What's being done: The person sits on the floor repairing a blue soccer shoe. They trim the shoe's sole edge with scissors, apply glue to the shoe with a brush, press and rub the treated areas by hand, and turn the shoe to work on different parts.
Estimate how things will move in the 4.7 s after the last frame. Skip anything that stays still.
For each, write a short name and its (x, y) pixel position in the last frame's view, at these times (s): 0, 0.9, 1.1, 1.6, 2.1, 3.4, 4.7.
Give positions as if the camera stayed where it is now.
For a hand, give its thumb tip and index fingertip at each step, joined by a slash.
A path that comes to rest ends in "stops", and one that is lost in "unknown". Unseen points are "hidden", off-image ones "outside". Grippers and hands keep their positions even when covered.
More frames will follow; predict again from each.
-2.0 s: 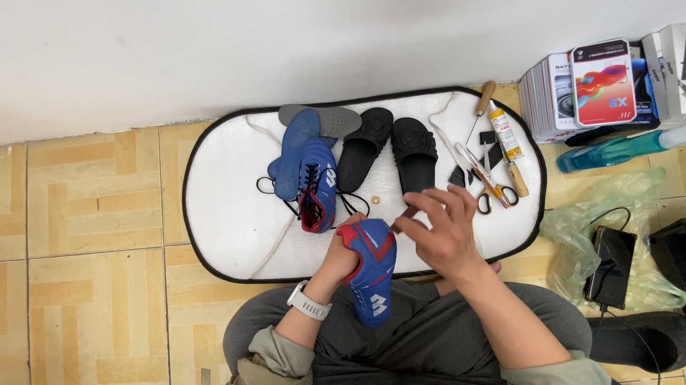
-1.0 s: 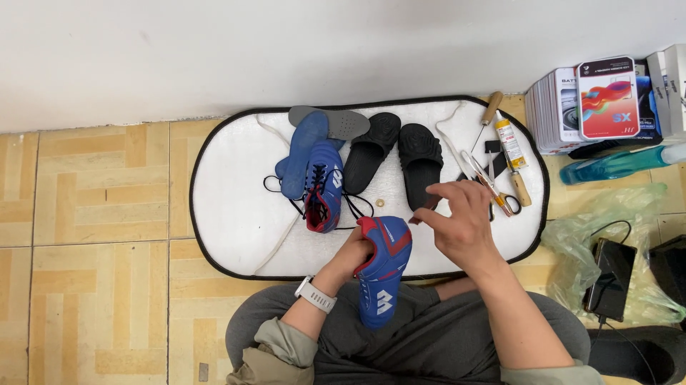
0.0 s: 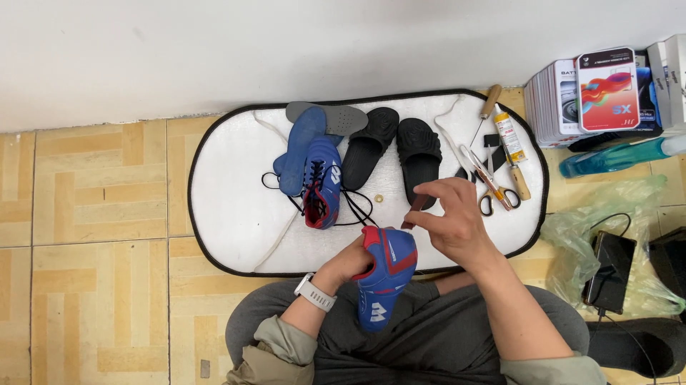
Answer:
blue soccer shoe without laces: (384, 274) (386, 283) (373, 266) (375, 248) (382, 232) (370, 232) (378, 238)
brown sandpaper strip: (415, 211) (411, 228) (411, 224) (392, 233) (398, 214) (396, 216) hidden
left hand: (389, 264)/(393, 235) (396, 270)/(394, 260) (390, 260)/(393, 245) (357, 231)/(358, 233) (365, 212)/(371, 224) (348, 213)/(350, 242) (357, 228)/(358, 253)
right hand: (414, 212)/(405, 224) (413, 220)/(410, 226) (412, 220)/(412, 224) (395, 233)/(396, 233) (402, 216)/(400, 214) (401, 208)/(396, 216) (407, 211)/(403, 216)

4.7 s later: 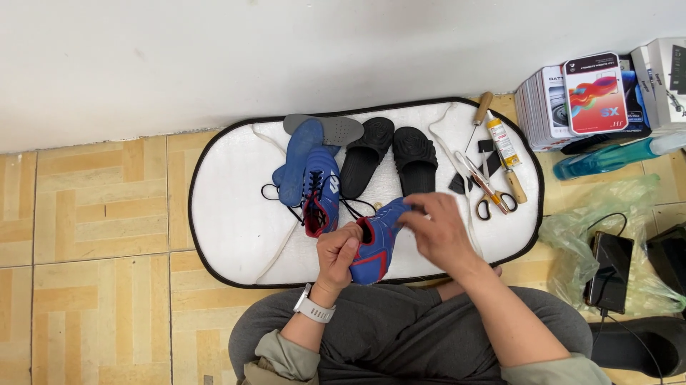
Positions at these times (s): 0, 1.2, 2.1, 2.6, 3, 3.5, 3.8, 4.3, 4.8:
brown sandpaper strip: hidden (395, 224) (404, 233) (399, 241) (399, 240) (399, 241) (398, 241) (401, 229) (398, 230)
right hand: (404, 215)/(400, 220) (401, 220)/(398, 223) (406, 230)/(401, 230) (401, 238)/(396, 239) (401, 238)/(394, 239) (400, 239)/(394, 240) (399, 238)/(393, 239) (402, 225)/(397, 227) (401, 226)/(397, 227)

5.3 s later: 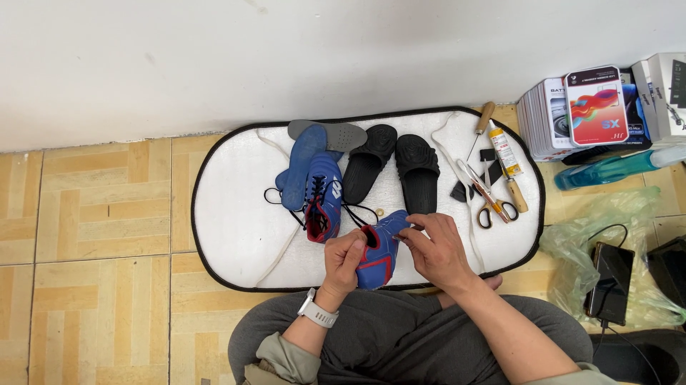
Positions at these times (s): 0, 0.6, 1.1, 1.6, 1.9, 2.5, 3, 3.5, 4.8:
brown sandpaper strip: (401, 235) (400, 236) (400, 237) (400, 237) (399, 237) (406, 231) (412, 227) (412, 225) (405, 233)
left hand: (358, 237)/(359, 265) (358, 237)/(357, 264) (359, 237)/(356, 266) (359, 238)/(358, 265) (359, 238)/(357, 264) (364, 245)/(359, 271) (373, 248)/(362, 275) (373, 247)/(362, 273) (366, 241)/(360, 268)
right hand: (404, 234)/(400, 232) (403, 235)/(400, 233) (403, 236)/(399, 234) (403, 235)/(400, 234) (403, 235)/(399, 233) (407, 227)/(400, 233) (412, 222)/(408, 228) (412, 222)/(411, 225) (406, 228)/(403, 231)

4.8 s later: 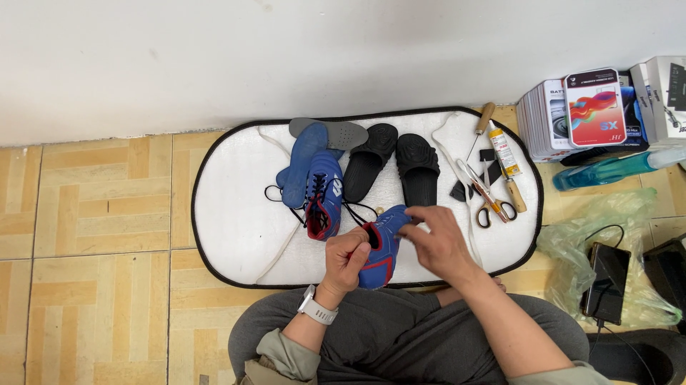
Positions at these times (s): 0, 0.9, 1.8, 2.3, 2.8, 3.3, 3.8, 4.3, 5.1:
blue soccer shoe without laces: (382, 246) (376, 248) (369, 247) stops
brown sandpaper strip: (405, 231) (410, 220) (425, 215) (423, 214) (423, 213) (424, 215) (423, 215) (421, 215) (408, 224)
left hand: (367, 238)/(361, 265) (356, 236)/(354, 262) (333, 225)/(346, 246) (328, 223)/(342, 238) (328, 223)/(343, 237) (329, 222)/(343, 238) (330, 223)/(344, 240) stops
right hand: (406, 225)/(403, 229) (407, 219)/(403, 224) (421, 213)/(417, 216) (419, 212)/(418, 213) (419, 212)/(418, 213) (420, 214)/(419, 214) (418, 215)/(418, 215) (416, 216)/(415, 216) (408, 222)/(401, 226)

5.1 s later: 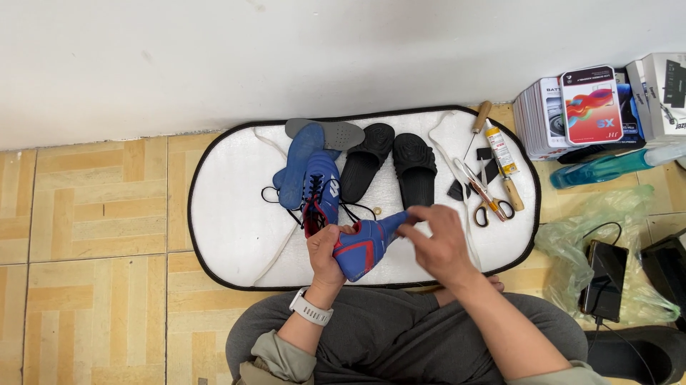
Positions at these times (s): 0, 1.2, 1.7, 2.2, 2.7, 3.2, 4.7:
blue soccer shoe without laces: (367, 245) (373, 261) (375, 264) (372, 263) (371, 262) (374, 266) (373, 271)
brown sandpaper strip: (407, 224) (404, 230) (411, 231) (403, 238) (404, 235) (411, 230) (400, 238)
left hand: (331, 223)/(346, 242) (357, 228)/(356, 253) (357, 227)/(355, 253) (359, 231)/(356, 254) (358, 232)/(354, 256) (359, 234)/(354, 259) (367, 243)/(353, 268)
right hand: (407, 222)/(401, 226) (406, 235)/(396, 241) (409, 233)/(401, 237) (407, 238)/(396, 246) (407, 240)/(394, 247) (409, 234)/(399, 243) (404, 242)/(390, 250)

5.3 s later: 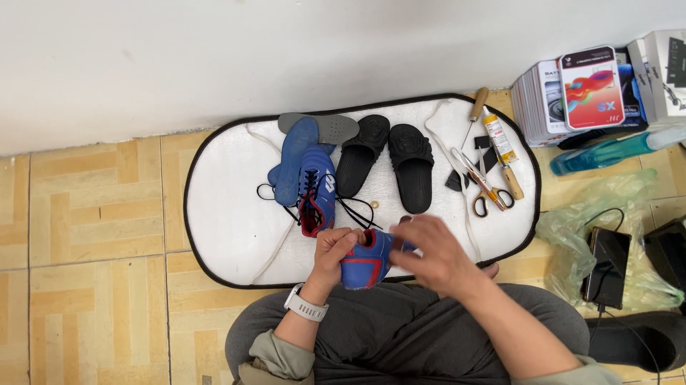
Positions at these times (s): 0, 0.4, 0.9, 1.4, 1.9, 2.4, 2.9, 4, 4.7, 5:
blue soccer shoe without laces: (369, 259) (365, 256) (365, 258) (365, 259) (365, 257) (368, 260) (365, 263) (383, 247) (372, 254) (371, 258)
brown sandpaper strip: (400, 234) (393, 236) (404, 222) (392, 236) (394, 231) (403, 222) (397, 237) (408, 259) (418, 218) (422, 209)
left hand: (354, 233)/(347, 260) (351, 229)/(343, 256) (351, 232)/(346, 257) (350, 229)/(345, 256) (351, 229)/(348, 252) (351, 231)/(347, 255) (352, 235)/(343, 262) (382, 241)/(375, 221) (348, 225)/(393, 237) (341, 220)/(386, 233)
right hand: (399, 243)/(391, 251) (395, 240)/(387, 247) (404, 221)/(396, 233) (393, 248)/(386, 250) (395, 238)/(384, 243) (404, 224)/(397, 229) (397, 240)/(388, 245) (405, 238)/(403, 235) (411, 238)/(406, 239) (416, 227)/(408, 230)

